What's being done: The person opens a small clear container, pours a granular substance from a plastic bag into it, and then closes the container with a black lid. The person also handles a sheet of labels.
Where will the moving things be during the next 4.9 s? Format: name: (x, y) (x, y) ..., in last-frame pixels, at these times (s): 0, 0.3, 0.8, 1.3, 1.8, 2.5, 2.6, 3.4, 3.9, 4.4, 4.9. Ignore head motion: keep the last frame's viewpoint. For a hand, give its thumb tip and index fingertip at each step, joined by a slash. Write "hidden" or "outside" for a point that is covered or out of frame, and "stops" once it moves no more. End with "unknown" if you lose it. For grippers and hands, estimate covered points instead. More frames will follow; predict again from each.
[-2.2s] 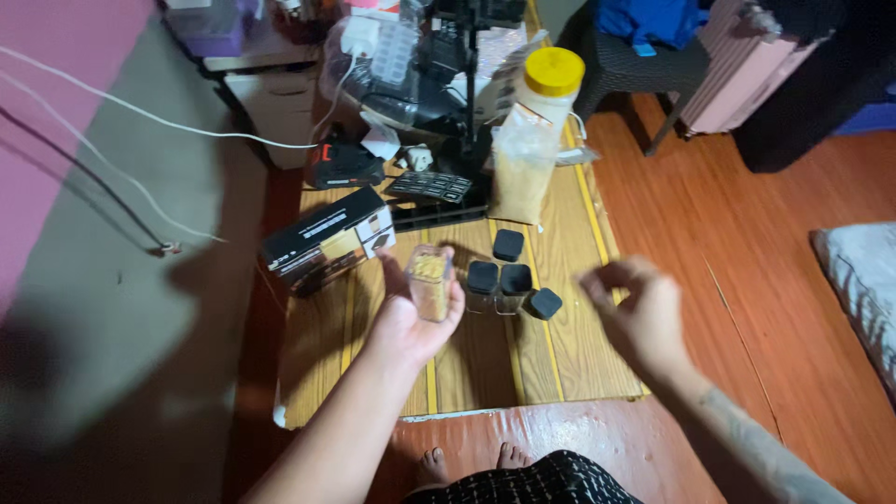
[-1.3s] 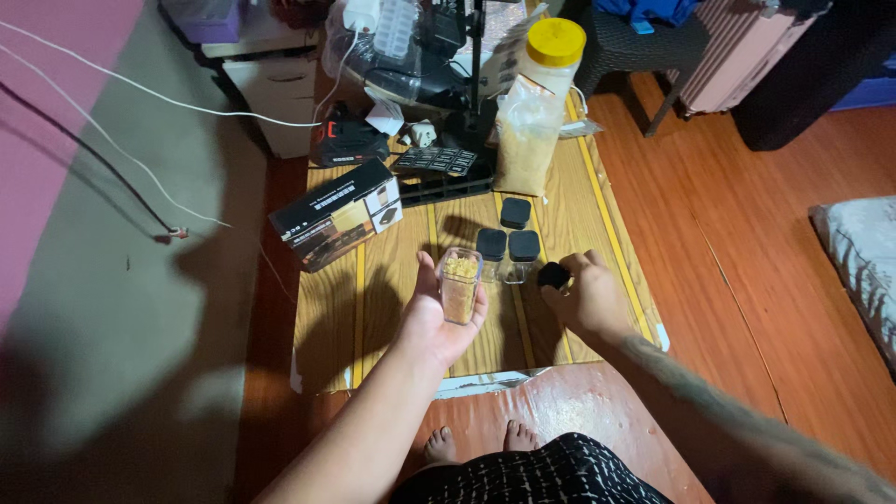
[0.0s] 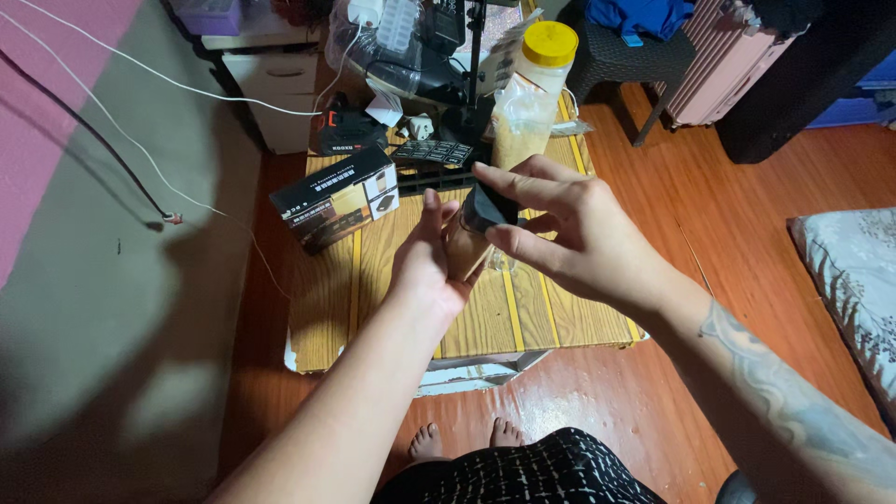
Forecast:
small clear jar of yellow granules: (468, 246) (467, 242) (464, 239) (484, 204) (464, 193) (415, 249) (413, 262) (419, 211) (429, 211) (426, 215) (416, 204)
black square lid: (490, 207) (486, 201) (481, 196) (488, 138) (463, 146) (409, 219) (397, 216) (421, 189) (431, 191) (429, 196) (402, 172)
left hand: (425, 196)/(453, 208) (426, 197)/(448, 205) (426, 199)/(448, 204) (439, 159)/(502, 195) (438, 171)/(443, 144) (435, 228)/(432, 216) (421, 224)/(417, 215) (444, 207)/(428, 190) (450, 206)/(430, 184) (448, 210)/(427, 188) (422, 183)/(404, 164)
right hand: (494, 238)/(476, 171) (491, 227)/(475, 166) (475, 238)/(465, 157) (515, 117)/(468, 120) (465, 195)/(466, 110) (432, 269)/(412, 199) (430, 269)/(413, 203) (465, 164)/(464, 155) (448, 181)/(440, 167) (448, 194)/(447, 173) (449, 189)/(447, 162)

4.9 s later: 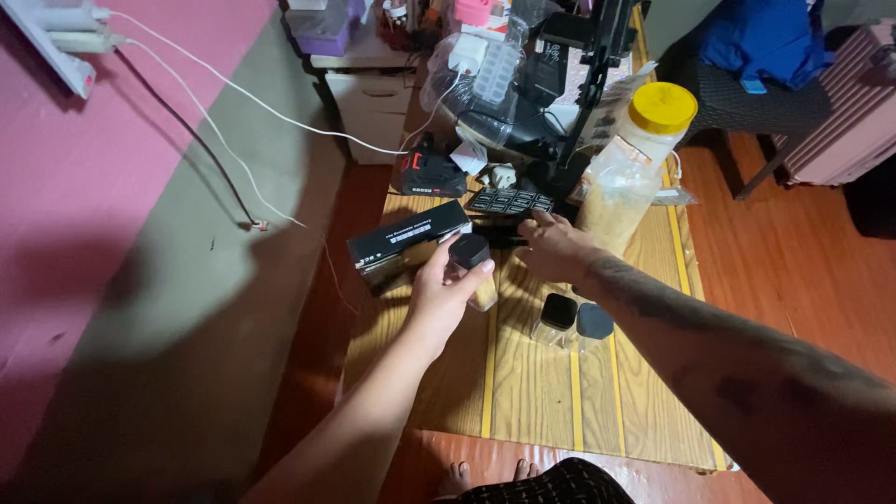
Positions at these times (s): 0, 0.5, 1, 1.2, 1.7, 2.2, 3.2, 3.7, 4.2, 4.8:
small clear jar of yellow granules: (479, 284) (465, 291) (439, 273) (424, 283) (508, 347) (506, 383) (498, 386) (513, 382) (492, 369) (493, 372)
black square lid: (469, 251) (453, 252) (433, 221) (439, 231) (538, 289) (508, 313) (500, 315) (498, 312) (478, 304) (477, 304)
black sheet of spice labels: (510, 202) (504, 201) (526, 232) (546, 304) (561, 334) (590, 340) (622, 327) (602, 320) (582, 316) (585, 313)
left hand: (489, 266)/(473, 237) (475, 266)/(462, 240) (443, 221)/(445, 236) (452, 240)/(464, 247) (551, 311)/(548, 305) (524, 339)/(536, 320) (547, 372)/(543, 344) (552, 361)/(548, 329) (524, 349)/(523, 326) (516, 352)/(523, 319)
right hand: (518, 258)/(519, 225) (507, 246)/(530, 220) (589, 321)/(592, 256) (626, 386)/(615, 313) (629, 403)/(620, 341) (638, 352)/(617, 310) (683, 319)/(667, 259) (640, 316)/(650, 254) (538, 419)/(544, 304) (522, 405)/(529, 302)

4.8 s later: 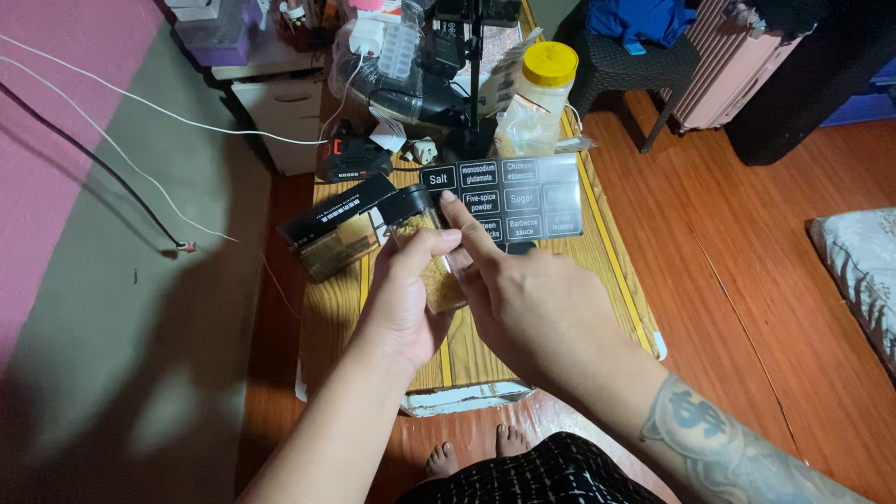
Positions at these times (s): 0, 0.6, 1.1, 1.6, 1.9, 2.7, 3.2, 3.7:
small clear jar of yellow granules: (433, 263) (431, 255) (429, 252) (422, 247) (420, 245) (421, 241) stops
black square lid: (406, 204) (402, 200) (401, 195) (393, 190) stops
black sheet of spice labels: (501, 200) (500, 199) (495, 198) (486, 191) (483, 189) (480, 182) (483, 180) (488, 185)
left hand: (447, 237)/(450, 214) (447, 232)/(449, 220) (447, 226)/(457, 210) (442, 219)/(450, 207) (440, 218)/(448, 203) (438, 214)/(448, 195) (438, 212)/(450, 195) (443, 215)/(447, 202)
right hand: (460, 277)/(449, 190) (487, 279)/(467, 180) (516, 284)/(505, 176) (548, 273)/(545, 165) (565, 274)/(562, 162) (558, 288)/(549, 179) (547, 291)/(535, 181) (526, 301)/(506, 186)

